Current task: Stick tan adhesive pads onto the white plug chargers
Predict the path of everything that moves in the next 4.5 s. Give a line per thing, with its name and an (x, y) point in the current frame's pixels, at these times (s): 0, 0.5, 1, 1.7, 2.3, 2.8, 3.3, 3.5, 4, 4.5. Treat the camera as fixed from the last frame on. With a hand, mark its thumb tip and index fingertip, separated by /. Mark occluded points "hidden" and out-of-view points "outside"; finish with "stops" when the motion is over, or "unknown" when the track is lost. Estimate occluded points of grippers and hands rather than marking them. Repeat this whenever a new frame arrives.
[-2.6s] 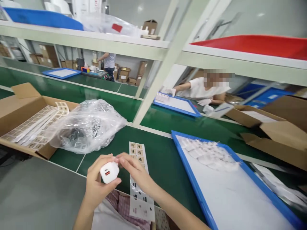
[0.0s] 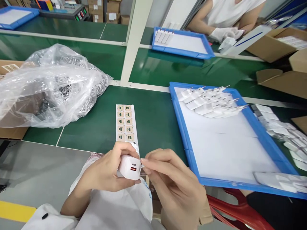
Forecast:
white plug charger: (130, 167) (131, 165) (131, 163) (132, 163) (131, 163) (127, 160) (121, 153) (118, 151) (122, 136) (121, 147)
silver trim ring: (142, 167) (134, 163) (133, 164) (134, 164) (133, 166) (128, 162) (121, 153) (118, 152) (123, 136) (121, 147)
sheet of adhesive pads: (127, 137) (127, 137) (127, 137) (127, 137) (127, 137) (127, 137) (127, 137) (127, 137) (126, 147) (124, 139)
left hand: (142, 184)/(134, 154) (142, 180)/(135, 149) (139, 176)/(132, 145) (129, 170)/(133, 151) (134, 186)/(131, 148) (128, 184)/(124, 148) (123, 175)/(120, 143) (120, 168)/(118, 139) (123, 142)/(122, 130) (120, 150)/(122, 141)
right hand: (147, 163)/(138, 158) (138, 169)/(129, 173) (131, 169)/(131, 168) (130, 172)/(133, 167) (130, 166)/(121, 160) (133, 188)/(135, 143) (111, 149)/(121, 152) (131, 135)/(126, 145) (130, 151)/(134, 139) (134, 156)/(133, 151)

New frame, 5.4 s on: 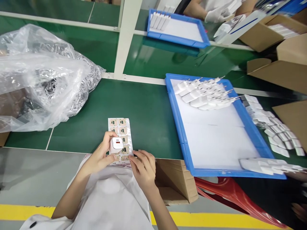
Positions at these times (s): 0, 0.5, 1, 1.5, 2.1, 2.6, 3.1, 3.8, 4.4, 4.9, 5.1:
white plug charger: (117, 144) (117, 141) (114, 135) (114, 162) (112, 170) (114, 173) (121, 157) (124, 156) stops
silver trim ring: (117, 142) (117, 139) (114, 135) (114, 162) (112, 170) (114, 174) (121, 157) (126, 157) stops
sheet of adhesive pads: (120, 141) (122, 146) (117, 134) stops
tan adhesive pad: (125, 158) (129, 172) (151, 138) (139, 149) (126, 160) (128, 164) (154, 152) (125, 161) (123, 161) (124, 159) (125, 159)
left hand: (117, 154)/(116, 139) (116, 151)/(117, 137) (122, 142)/(118, 130) (142, 165)/(127, 148) (133, 162)/(129, 150) (130, 160)/(130, 155) (141, 176)/(135, 138) (126, 173)/(129, 150) (128, 174)/(130, 152) (132, 175)/(131, 151) (132, 175)/(131, 151)
right hand: (132, 156)/(128, 156) (137, 171)/(134, 177) (154, 134)/(153, 143) (151, 149)/(156, 155) (139, 158)/(139, 156) (133, 155)/(136, 155) (156, 149)/(156, 160) (136, 155)/(137, 169) (135, 153)/(136, 169) stops

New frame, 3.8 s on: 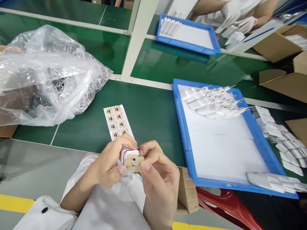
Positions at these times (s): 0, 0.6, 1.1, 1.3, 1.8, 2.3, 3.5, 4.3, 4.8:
silver trim ring: (130, 159) (130, 160) (131, 160) (131, 160) (131, 159) (131, 159) (130, 157) (125, 156) (128, 158)
tan adhesive pad: (134, 162) (133, 162) (133, 161) (133, 161) (133, 161) (132, 160) (130, 158) (125, 157) (128, 158)
left hand: (131, 174)/(134, 152) (133, 176)/(135, 154) (137, 177)/(136, 153) (137, 177)/(136, 154) (138, 172)/(137, 154) (137, 172)/(136, 154) (118, 150)/(127, 146) (115, 144)/(124, 143) (117, 145)/(126, 142)
right hand: (141, 158)/(141, 172) (140, 156)/(140, 171) (139, 155)/(140, 170) (139, 155)/(140, 170) (138, 156)/(139, 167) (136, 154)/(147, 162) (122, 157)/(126, 148) (134, 143)/(131, 156) (139, 143)/(132, 153)

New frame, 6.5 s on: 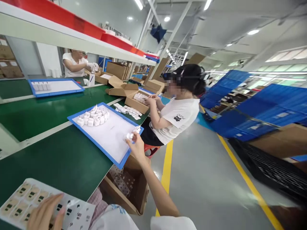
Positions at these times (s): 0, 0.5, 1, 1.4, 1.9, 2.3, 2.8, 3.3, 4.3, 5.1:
sheet of adhesive pads: hidden (41, 205) (41, 205) (41, 205) (41, 205) (41, 205) (41, 205) (54, 220) (50, 223) (47, 208)
white plug charger: hidden hidden hidden hidden hidden (42, 209) outside outside outside (31, 215)
tan adhesive pad: hidden hidden (36, 215) (36, 215) (36, 215) (36, 215) (36, 215) (36, 215) outside (54, 200)
right hand: (124, 137)/(128, 134) (131, 135)/(135, 133) (131, 135)/(136, 132) (92, 125)/(93, 120) (85, 125)/(87, 120) (45, 219)/(46, 218) (46, 194)/(36, 193) (67, 226)/(56, 218) (70, 222)/outside (66, 188)/(65, 197)

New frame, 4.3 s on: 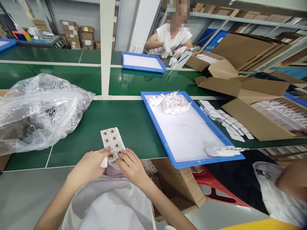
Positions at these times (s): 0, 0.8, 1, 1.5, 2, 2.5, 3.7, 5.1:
sheet of adhesive pads: (113, 148) (115, 140) (112, 135) stops
white plug charger: (104, 162) (103, 136) (100, 139) (115, 150) (108, 151) (115, 147) (103, 156) (107, 146)
tan adhesive pad: (113, 157) (127, 137) (130, 135) (124, 145) (129, 143) (124, 149) (129, 134) (118, 144)
left hand: (100, 164)/(113, 154) (101, 138)/(109, 130) (109, 141)/(106, 127) (124, 154)/(119, 141) (126, 150)/(109, 144) (119, 156)/(123, 139) (111, 152)/(113, 142) (102, 149)/(110, 140)
right hand: (120, 159)/(116, 162) (132, 137)/(129, 142) (135, 133)/(132, 144) (131, 146)/(133, 153) (133, 146)/(135, 155) (130, 150)/(133, 164) (132, 133)/(132, 141) (119, 144)/(124, 140)

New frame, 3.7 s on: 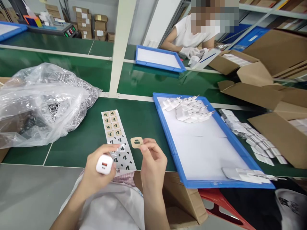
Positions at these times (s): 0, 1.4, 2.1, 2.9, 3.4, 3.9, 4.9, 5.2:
white plug charger: (104, 165) (109, 150) (62, 152) (78, 164) (120, 167) (132, 167) (138, 173) (135, 173)
tan adhesive pad: (137, 142) (122, 149) stops
silver trim ring: hidden hidden hidden (86, 156) (144, 161) (140, 166) (145, 177) (139, 175)
left hand: (114, 161)/(117, 151) (103, 152)/(113, 143) (58, 152)/(63, 136) (91, 162)/(85, 142) (129, 171)/(125, 154) (140, 170)/(127, 151) (143, 184)/(147, 163) (139, 189)/(142, 164)
right hand: (140, 143)/(139, 150) (123, 150)/(128, 145) (58, 115)/(56, 124) (86, 145)/(97, 154) (151, 163)/(143, 148) (136, 176)/(139, 179) (145, 183)/(145, 177) (137, 182)/(138, 166)

